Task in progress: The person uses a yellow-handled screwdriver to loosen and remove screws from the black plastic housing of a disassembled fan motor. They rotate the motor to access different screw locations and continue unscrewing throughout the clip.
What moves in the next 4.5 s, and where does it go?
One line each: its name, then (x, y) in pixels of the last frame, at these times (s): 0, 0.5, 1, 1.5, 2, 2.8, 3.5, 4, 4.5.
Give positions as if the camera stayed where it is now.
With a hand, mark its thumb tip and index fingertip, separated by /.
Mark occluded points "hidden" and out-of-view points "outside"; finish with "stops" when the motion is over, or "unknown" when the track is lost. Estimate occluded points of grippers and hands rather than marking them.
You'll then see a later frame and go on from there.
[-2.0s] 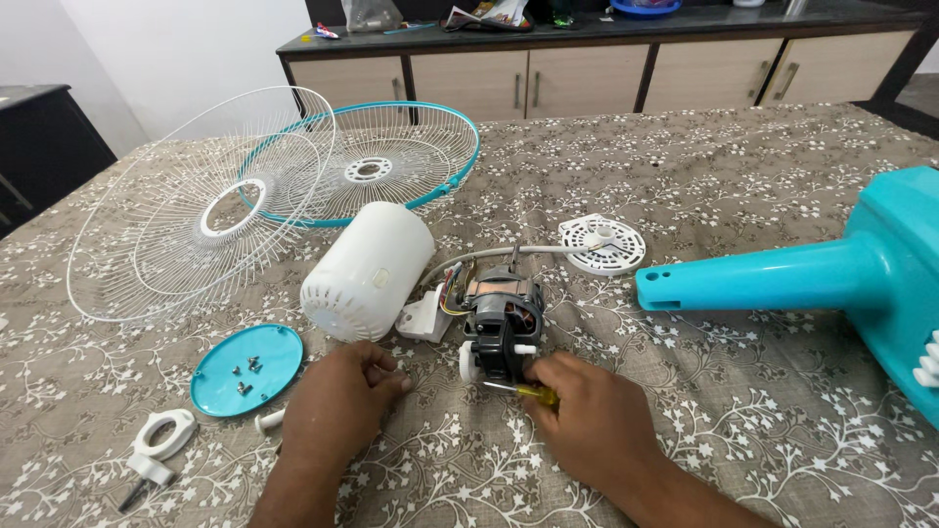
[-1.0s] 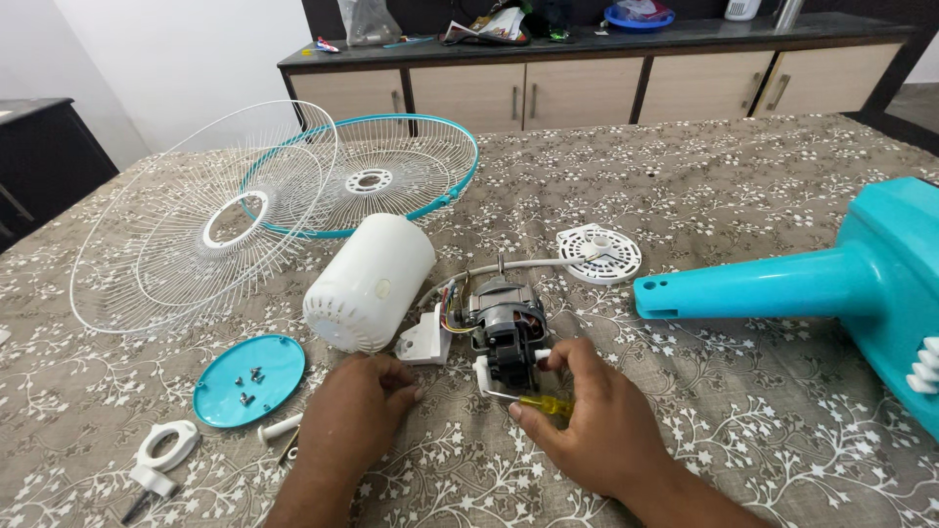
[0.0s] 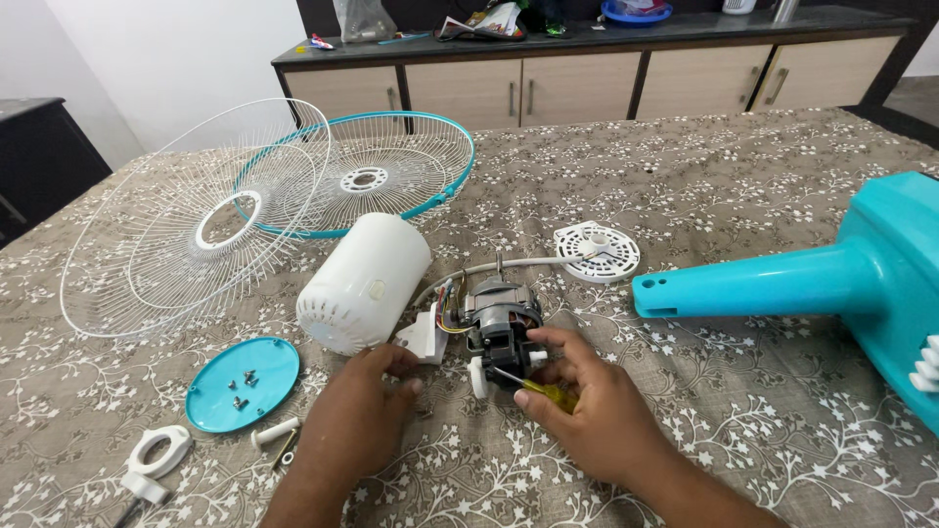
yellow-handled screwdriver: (534, 386) (540, 374) (537, 373) (543, 371) (589, 369) (665, 387) (693, 363) (660, 438) (655, 415)
small black plastic cover plate: hidden hidden hidden (535, 366) (578, 360) (643, 380) (656, 370) (648, 367) (648, 367)
left hand: (417, 387)/(408, 368) (405, 371)/(388, 351) (428, 389)/(417, 379) (431, 413)/(426, 409) (430, 406)/(423, 403) (624, 496)/(623, 489) (658, 420)/(664, 411) (555, 380)/(546, 353) (479, 386)/(461, 374)
right hand: (514, 396)/(530, 332) (516, 378)/(524, 378) (508, 398)/(533, 391) (520, 399)/(529, 378) (568, 399)/(589, 368) (646, 430)/(688, 389) (691, 386)/(689, 350) (660, 488)/(636, 417) (637, 432)/(637, 403)

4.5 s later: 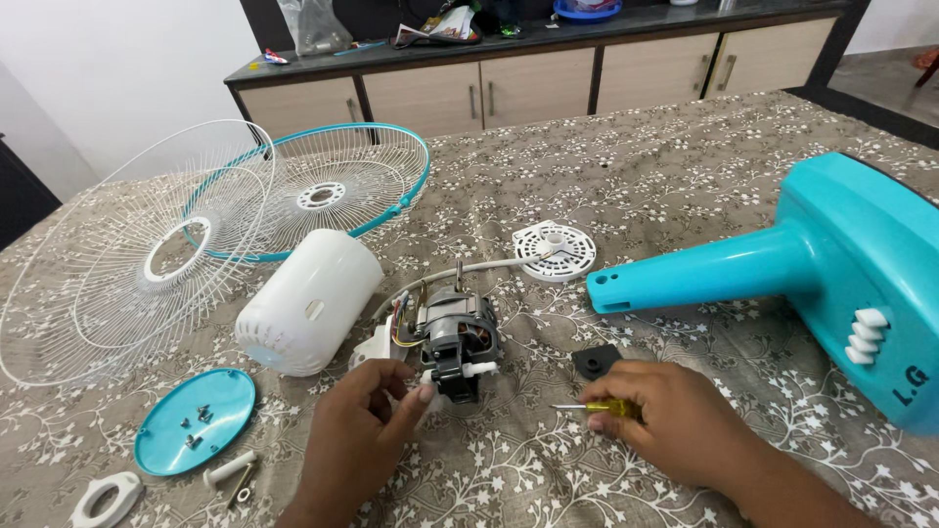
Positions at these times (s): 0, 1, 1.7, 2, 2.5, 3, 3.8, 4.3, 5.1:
yellow-handled screwdriver: (599, 406) (577, 371) (515, 414) (515, 411) (533, 401) (544, 378) (527, 350) (519, 384) (504, 388)
left hand: (426, 394)/(409, 384) (444, 424)/(415, 374) (446, 425)/(417, 384) (448, 419)/(419, 375) (449, 410)/(420, 366) (445, 417)/(419, 369) (443, 423)/(430, 361) (467, 423)/(444, 376) (466, 419)/(440, 368)
right hand: (581, 425)/(583, 396) (570, 393)/(586, 372) (530, 426)/(515, 409) (531, 423)/(516, 404) (547, 417)/(529, 391) (552, 394)/(542, 366) (550, 356)/(528, 336) (502, 414)/(533, 373) (495, 399)/(499, 343)

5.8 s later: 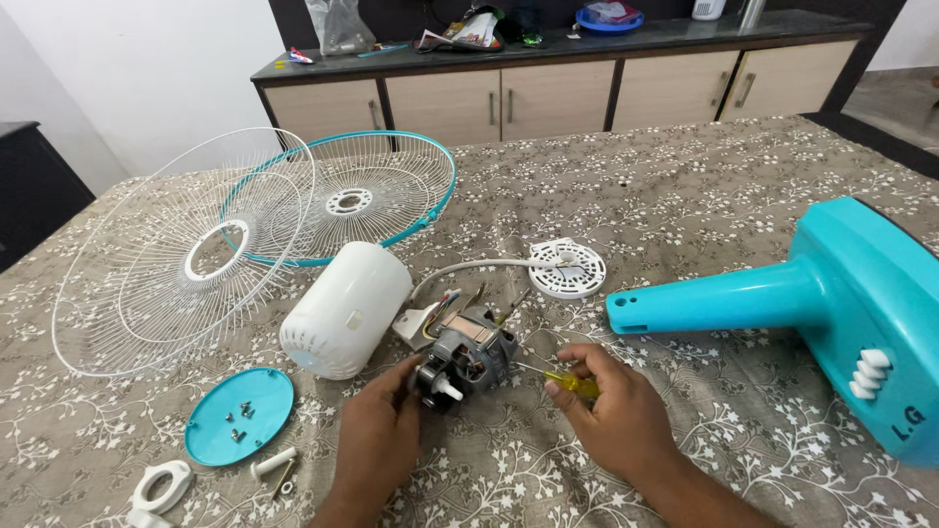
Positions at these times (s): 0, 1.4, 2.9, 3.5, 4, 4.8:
yellow-handled screwdriver: (560, 380) (540, 375) (548, 355) (550, 357) (538, 356) (542, 366)
fan motor with black gear housing: (467, 355) (468, 359) (478, 362) (482, 372) (476, 367) (483, 374)
left hand: (415, 394)/(421, 357) (481, 429)/(442, 367) (454, 430)/(420, 331) (462, 424)/(422, 364) (485, 415)/(425, 328) (481, 424)/(441, 329)
right hand: (547, 387)/(559, 355) (552, 400)/(550, 374) (567, 379)/(557, 359) (570, 377)/(559, 350) (560, 367)/(548, 351) (558, 366)/(561, 398)

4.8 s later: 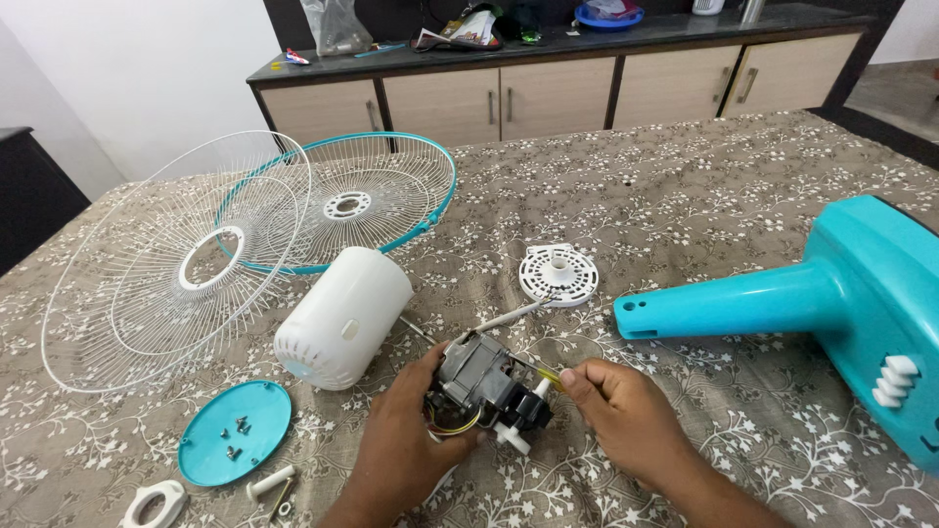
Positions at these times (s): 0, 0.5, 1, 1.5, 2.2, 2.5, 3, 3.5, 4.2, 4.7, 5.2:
yellow-handled screwdriver: (547, 374) (558, 379) (553, 380) (558, 389) (558, 389) (552, 382) (548, 376) (548, 380) stops
left hand: (484, 438)/(441, 337) (460, 442)/(438, 340) (457, 445)/(440, 347) (454, 444)/(439, 351) (456, 446)/(439, 352) (453, 441)/(437, 357) (453, 446)/(439, 341) (455, 446)/(442, 351) (451, 442)/(436, 353) stops
right hand: (564, 375)/(567, 407) (558, 394)/(574, 392) (567, 392)/(578, 412) (559, 402)/(579, 405) (567, 411)/(570, 393) (565, 405)/(565, 395) (562, 378)/(595, 412) (563, 376)/(568, 418) (551, 403)/(575, 393) (550, 390)/(574, 411) (560, 380)/(570, 423)

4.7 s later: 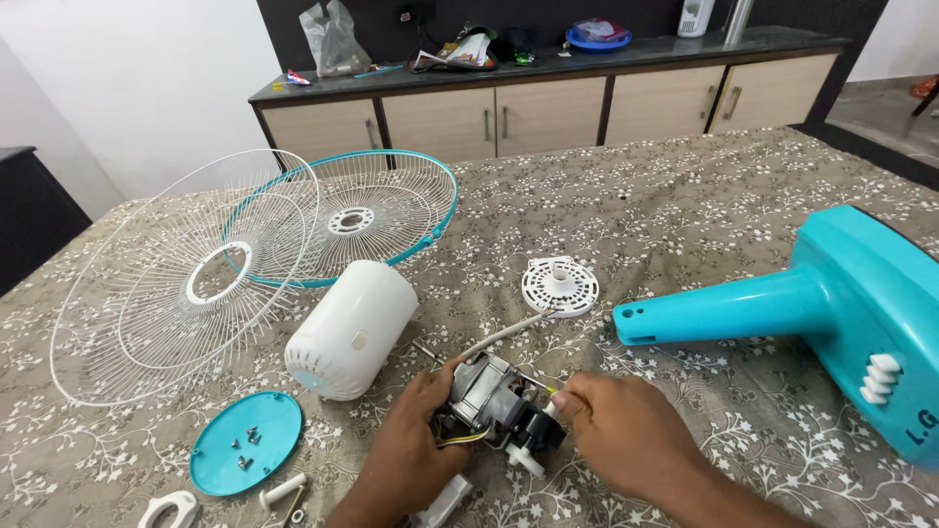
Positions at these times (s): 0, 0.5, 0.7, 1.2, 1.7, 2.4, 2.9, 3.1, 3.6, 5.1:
yellow-handled screwdriver: (549, 389) (549, 391) (553, 390) (585, 385) (576, 376) (580, 390) (570, 402) (571, 396) (581, 368) (571, 415)
left hand: (456, 452)/(448, 364) (458, 449)/(445, 365) (456, 448)/(446, 362) (460, 438)/(459, 352) (433, 409)/(420, 359) (446, 423)/(429, 438) (469, 446)/(422, 382) (479, 449)/(435, 355) (481, 439)/(437, 387) (498, 432)/(450, 358)
right hand: (556, 397)/(579, 417) (564, 387)/(575, 429) (566, 384)/(575, 425) (593, 364)/(583, 397) (566, 391)/(560, 396) (559, 412)/(545, 382) (537, 462)/(540, 393) (537, 440)/(537, 406) (588, 394)/(576, 391) (576, 423)/(587, 420)

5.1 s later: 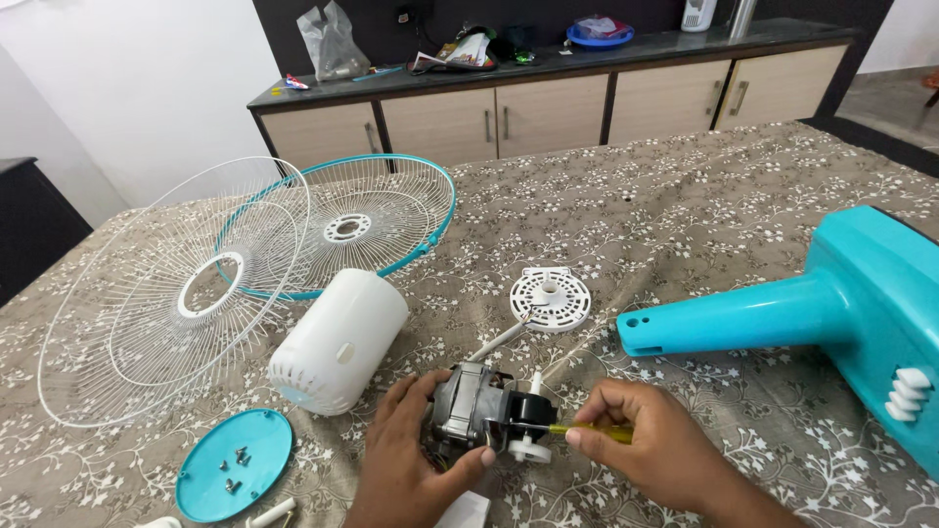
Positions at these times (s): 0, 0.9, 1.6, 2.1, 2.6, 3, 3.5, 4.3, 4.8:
right hand: (571, 439)/(583, 434) (570, 413)/(615, 453) (550, 444)/(600, 426) (557, 438)/(577, 419) (565, 429)/(579, 402) (575, 426)/(581, 412) (571, 429)/(577, 396) (568, 437)/(569, 404) (563, 423)/(564, 402)

